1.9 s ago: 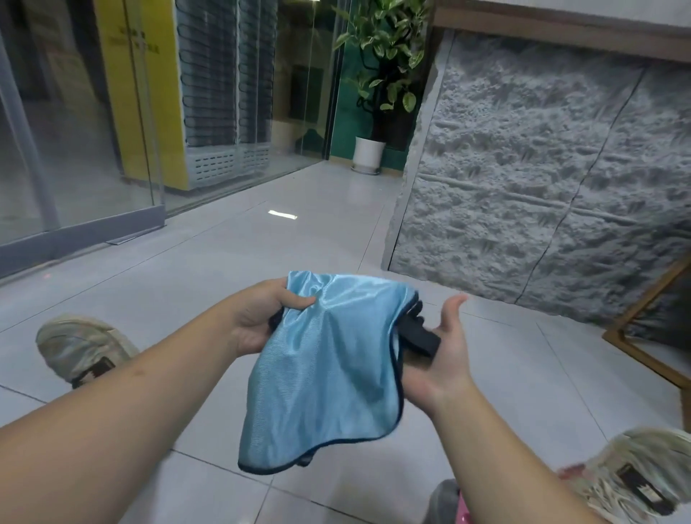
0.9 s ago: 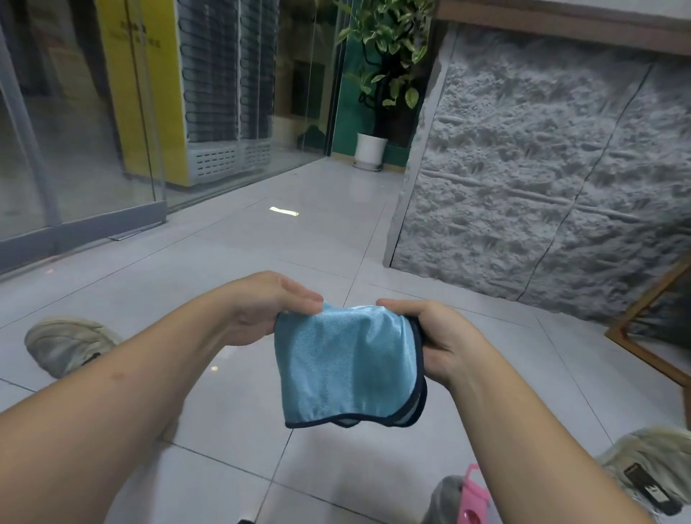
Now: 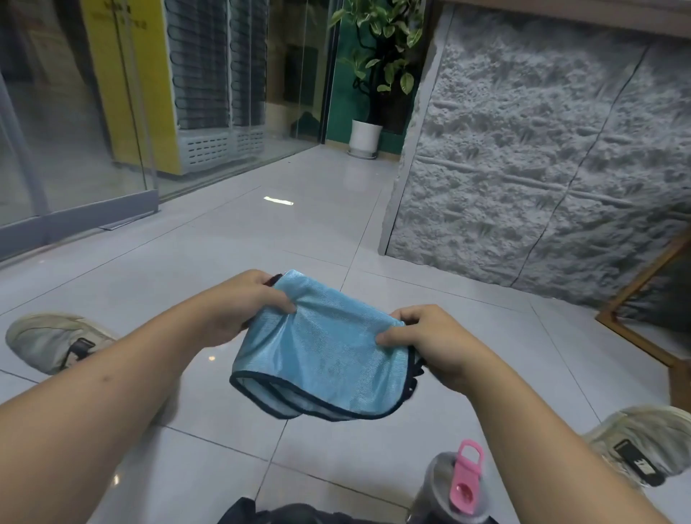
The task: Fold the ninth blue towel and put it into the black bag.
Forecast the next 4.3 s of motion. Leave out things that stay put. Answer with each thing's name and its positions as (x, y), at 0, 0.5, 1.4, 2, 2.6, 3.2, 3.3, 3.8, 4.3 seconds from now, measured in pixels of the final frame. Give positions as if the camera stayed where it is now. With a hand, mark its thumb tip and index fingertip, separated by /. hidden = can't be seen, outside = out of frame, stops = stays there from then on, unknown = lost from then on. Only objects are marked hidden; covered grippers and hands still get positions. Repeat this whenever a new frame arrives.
light blue towel with black trim: (322, 351) (324, 387) outside outside outside outside outside outside outside
left hand: (292, 314)/(297, 314) (290, 354)/(296, 352) outside outside outside/(268, 511) outside outside outside outside
right hand: (378, 343)/(383, 340) (376, 357)/(365, 372) outside outside outside outside outside outside outside

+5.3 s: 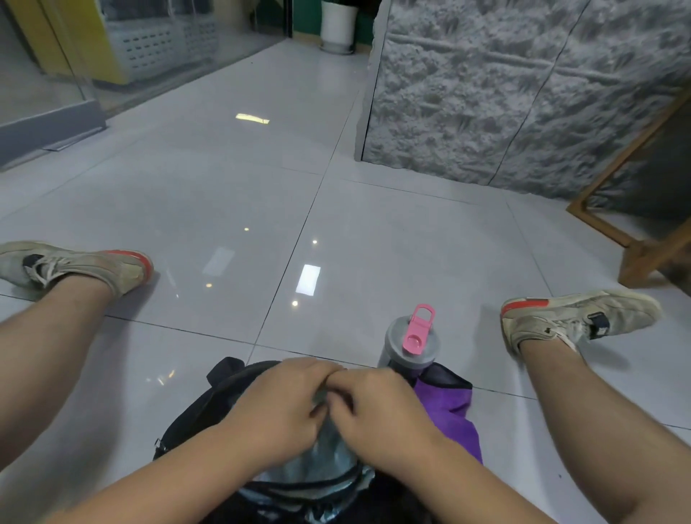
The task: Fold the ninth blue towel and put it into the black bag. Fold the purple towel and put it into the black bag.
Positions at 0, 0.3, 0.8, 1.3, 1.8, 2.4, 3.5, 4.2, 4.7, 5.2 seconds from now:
purple and gray towel: (449, 411) (449, 411) (448, 454) (446, 458) (441, 388) (373, 248) (306, 252) (271, 266) (286, 269) (304, 221)
left hand: (326, 399)/(343, 375) (331, 366)/(325, 329) (335, 356)/(328, 321) (374, 351)/(363, 320) (422, 335)/(414, 307) (364, 218)/(361, 232) (259, 214)/(263, 212) (250, 183)/(273, 196) (255, 205)/(269, 211) (220, 211)/(229, 203)
right hand: (333, 393)/(321, 392) (420, 357)/(430, 378) (407, 409)/(415, 398) (427, 399)/(424, 406) (440, 338)/(423, 333) (420, 169)/(375, 188) (394, 200)/(372, 229) (321, 276)/(323, 287) (360, 261)/(350, 265) (403, 223)/(381, 210)

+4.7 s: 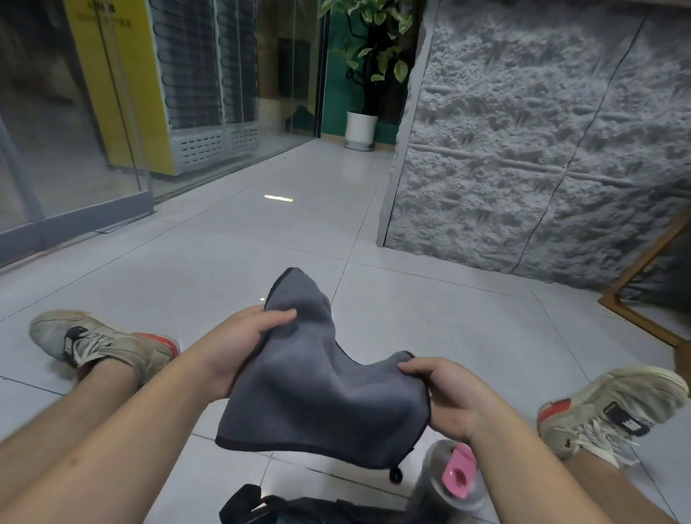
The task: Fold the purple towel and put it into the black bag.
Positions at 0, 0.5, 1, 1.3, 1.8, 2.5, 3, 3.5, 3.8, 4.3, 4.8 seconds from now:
purple and gray towel: (324, 389) (346, 339) (342, 344) (345, 346) (349, 372) (341, 422) (348, 387) (321, 413) stops
left hand: (295, 316)/(308, 320) (257, 316)/(269, 312) (254, 319)/(273, 312) (237, 322)/(258, 324) (286, 359)/(298, 360) (333, 338)/(341, 397) (320, 406)/(330, 368) (316, 360)/(317, 378) (317, 364)/(322, 371) (303, 355)/(315, 364) (314, 375)/(315, 394)
right hand: (398, 374)/(386, 376) (444, 334)/(424, 324) (442, 339)/(422, 323) (463, 335)/(442, 330) (430, 344)/(399, 340) (326, 395)/(321, 365) (382, 359)/(356, 377) (345, 386)/(363, 365) (357, 358)/(348, 392) (351, 368)/(365, 375) (344, 379)/(336, 388)

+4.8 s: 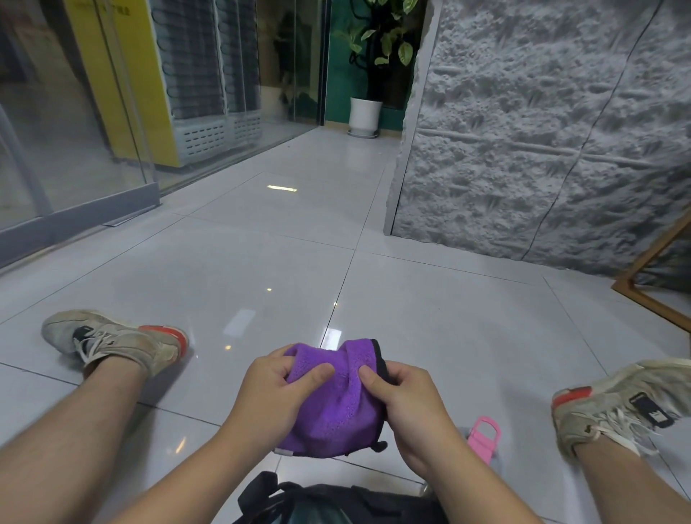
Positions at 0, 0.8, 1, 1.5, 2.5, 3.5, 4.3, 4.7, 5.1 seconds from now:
purple and gray towel: (333, 400) (332, 394) (336, 401) (338, 397) (344, 428) outside outside (321, 469) (323, 427)
black duffel bag: (340, 506) (340, 506) (340, 506) (340, 506) (340, 506) (340, 506) outside outside (313, 496)
left hand: (328, 366)/(330, 385) (323, 357)/(330, 365) (319, 349)/(327, 362) (299, 329)/(316, 344) (318, 433)/(317, 392) outside outside (303, 519)/(296, 442) (316, 447)/(303, 392)
right hand: (358, 370)/(350, 379) (352, 357)/(359, 365) (367, 348)/(371, 370) (376, 342)/(385, 363) (369, 444)/(360, 420) outside outside/(381, 496) (337, 502)/(355, 420) (336, 444)/(350, 397)

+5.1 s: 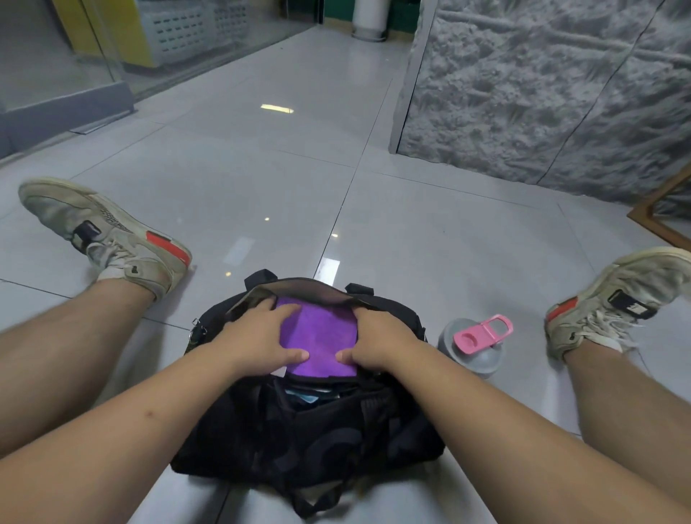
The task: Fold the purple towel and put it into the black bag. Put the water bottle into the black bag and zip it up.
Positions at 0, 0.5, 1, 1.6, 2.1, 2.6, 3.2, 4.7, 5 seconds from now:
purple and gray towel: (321, 340) (303, 327) stops
gray water bottle with pink cap: (472, 346) (472, 346) (454, 362) (460, 335) (453, 302) (457, 318) (463, 326) (433, 343) (433, 346)
black duffel bag: (308, 398) (307, 395) (308, 393) (303, 388) (299, 387) (298, 389) (296, 385) (281, 380) (281, 378)
left hand: (313, 356)/(299, 305) (368, 320)/(367, 319) (434, 350)/(406, 344) (405, 354)/(397, 359) (390, 340)/(390, 335) (364, 345)/(373, 334) (357, 332)/(376, 325) (438, 325)/(416, 312) (444, 343)/(425, 315)
right hand: (334, 354)/(348, 311) (379, 322)/(356, 311) (440, 356)/(458, 316) (458, 345)/(469, 291) (454, 308)/(471, 249) (478, 307)/(480, 280) (477, 316)/(480, 296) (426, 391)/(448, 352) (462, 383)/(452, 386)

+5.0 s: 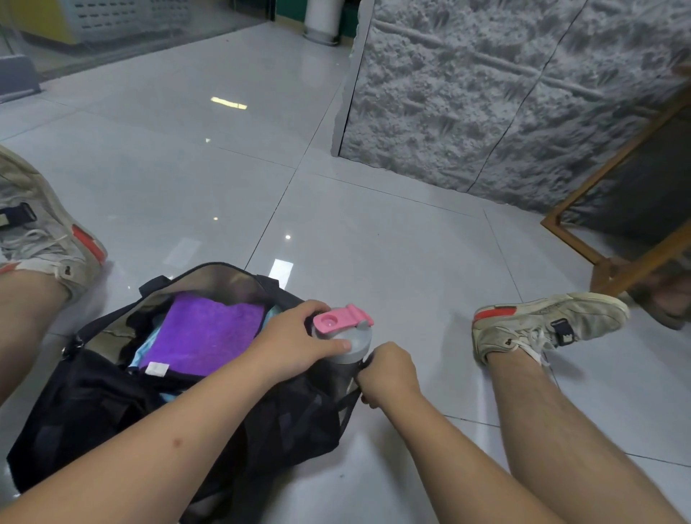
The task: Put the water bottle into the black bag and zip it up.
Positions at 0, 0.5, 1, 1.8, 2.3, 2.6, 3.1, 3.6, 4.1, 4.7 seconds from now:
gray water bottle with pink cap: (340, 348) (345, 356) (332, 368) stops
black duffel bag: (184, 389) (191, 391) (197, 393) (209, 399) (205, 401) (205, 401) (206, 392) (208, 392) (196, 399) (197, 400)
left hand: (350, 345)/(336, 317) (349, 377)/(337, 334) (299, 372)/(325, 332) (295, 328)/(308, 323) (199, 334)/(217, 323) (116, 330)/(135, 313) (94, 351)/(85, 336) (78, 362)/(91, 335) (77, 339)/(94, 332) (75, 328)/(111, 318)
right hand: (373, 384)/(365, 387) (382, 383)/(373, 378) (330, 383)/(313, 343) (308, 342)/(303, 346) (204, 340)/(194, 340) (115, 348)/(89, 332) (100, 353)/(72, 346) (97, 351)/(88, 352) (129, 336)/(115, 337) (172, 336)/(154, 331)

